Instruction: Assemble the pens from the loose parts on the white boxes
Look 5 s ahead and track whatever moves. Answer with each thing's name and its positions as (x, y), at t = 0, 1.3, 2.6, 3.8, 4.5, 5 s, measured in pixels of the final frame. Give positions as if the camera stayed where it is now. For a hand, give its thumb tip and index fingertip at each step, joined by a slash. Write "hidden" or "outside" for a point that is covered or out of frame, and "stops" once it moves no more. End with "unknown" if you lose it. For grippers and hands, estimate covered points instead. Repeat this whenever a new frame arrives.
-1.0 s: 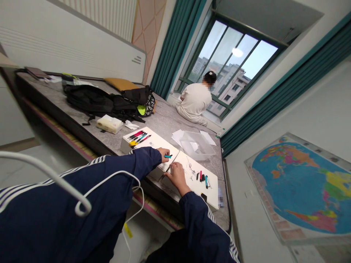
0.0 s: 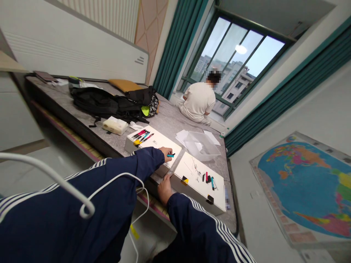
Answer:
teal pen barrel: (171, 156) (125, 127) hidden (183, 167) stops
left hand: (170, 158)/(170, 156) (130, 130)/(127, 132) unknown
right hand: (157, 187)/(156, 187) (170, 154)/(167, 155) (171, 159)/(169, 159) (197, 184)/(196, 184) (195, 187)/(195, 186) (200, 178)/(201, 179)

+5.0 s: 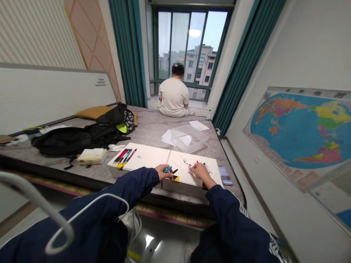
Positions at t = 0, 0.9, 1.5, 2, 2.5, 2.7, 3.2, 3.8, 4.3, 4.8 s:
teal pen barrel: (167, 169) (167, 166) (167, 166) (166, 164) (165, 167) (167, 167) (167, 163) (167, 158) (168, 159) (165, 157)
black pen grip section: (175, 172) (175, 167) (174, 167) (173, 165) (171, 168) (173, 168) (172, 164) (172, 160) (173, 161) (170, 157)
right hand: (191, 170)/(193, 171) (181, 160)/(181, 162) (177, 163)/(177, 165) (185, 168)/(183, 165) (197, 158)/(196, 157) (197, 158)/(195, 160) (196, 160)/(196, 159) (181, 163)/(178, 165) (181, 164)/(178, 162) (179, 159)/(179, 157)

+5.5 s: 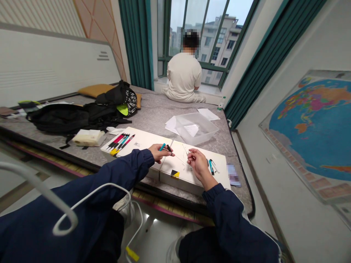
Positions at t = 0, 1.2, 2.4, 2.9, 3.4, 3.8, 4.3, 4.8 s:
teal pen barrel: (162, 148) (166, 151) (165, 151) (165, 150) (166, 148) (169, 152) (167, 157) (157, 148)
black pen grip section: (169, 149) (173, 155) (169, 152) (168, 155) (172, 156) (171, 158) (174, 163) (167, 156)
left hand: (172, 153)/(171, 151) (169, 155)/(171, 152) (172, 155)/(170, 152) (172, 154)/(170, 152) (173, 154)/(172, 151) (172, 155)/(174, 151) (174, 163)/(172, 158) (166, 152)/(167, 147)
right hand: (190, 154)/(190, 151) (177, 154)/(178, 161) (184, 155)/(186, 160) unknown

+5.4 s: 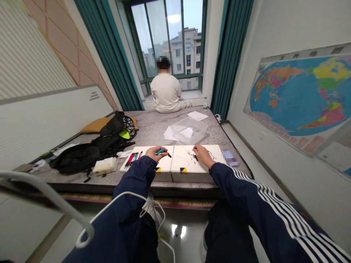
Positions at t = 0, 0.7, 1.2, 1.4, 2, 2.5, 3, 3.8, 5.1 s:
teal pen barrel: (160, 152) (159, 156) (161, 159) (162, 160) (164, 159) (164, 159) (167, 160) (173, 161) (170, 158)
black pen grip section: (169, 155) (175, 160) (175, 163) (176, 164) (177, 163) (178, 164) (182, 163) (187, 166) (177, 160)
left hand: (167, 153)/(166, 151) (172, 158)/(168, 158) (173, 158)/(169, 161) (173, 159)/(170, 163) (174, 158)/(172, 164) (175, 158)/(172, 165) (180, 163)/(177, 161) (184, 165)/(182, 162) (179, 159)/(179, 158)
right hand: (193, 151)/(193, 151) (181, 167)/(180, 166) (183, 169)/(182, 167) (184, 168)/(183, 167) (187, 167)/(185, 166) (186, 167)/(184, 167) (189, 164)/(187, 165) (191, 165)/(189, 173) (193, 155)/(192, 158)

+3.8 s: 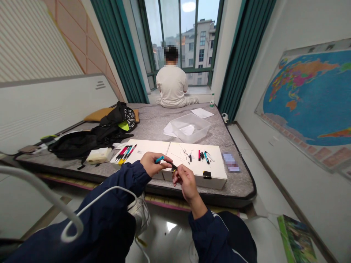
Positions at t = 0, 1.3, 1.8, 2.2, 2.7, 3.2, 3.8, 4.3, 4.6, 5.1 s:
teal pen barrel: (159, 159) (156, 155) (153, 154) (157, 153) (148, 149) (154, 153) stops
black pen grip section: (174, 167) (164, 159) hidden hidden hidden (158, 159) (158, 161) stops
thin pen refill: hidden hidden hidden hidden (172, 139) (165, 151) (157, 150) (157, 152) (157, 154) (154, 154)
left hand: (172, 165)/(170, 162) (165, 158)/(167, 156) (159, 156)/(162, 151) (161, 154)/(165, 149) (155, 152)/(157, 147) (160, 155)/(162, 149) (161, 159)/(161, 150) stops
right hand: (180, 167)/(177, 175) (186, 154)/(185, 157) (178, 156)/(177, 155) unknown

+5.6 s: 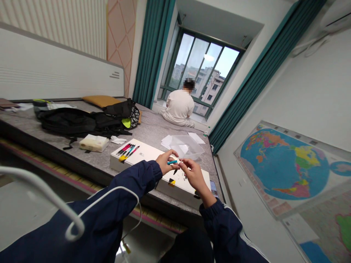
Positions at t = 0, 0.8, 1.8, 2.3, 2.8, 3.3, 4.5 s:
teal pen barrel: (172, 162) (172, 159) (175, 174) (173, 171) (164, 177) (171, 173) (174, 173)
black pen grip section: (175, 171) (183, 176) (174, 170) (170, 168) (160, 172) (169, 165) (172, 165)
left hand: (180, 168)/(177, 158) (175, 163)/(175, 159) (171, 169)/(176, 170) (170, 170)/(174, 169) (162, 176)/(165, 175) (175, 174)/(173, 167) (179, 173)/(177, 168)
right hand: (181, 164)/(179, 163) (185, 169)/(183, 169) (177, 176)/(177, 175) (178, 174)/(178, 174) (169, 179)/(166, 181) (175, 179)/(173, 178) (180, 179)/(172, 180)

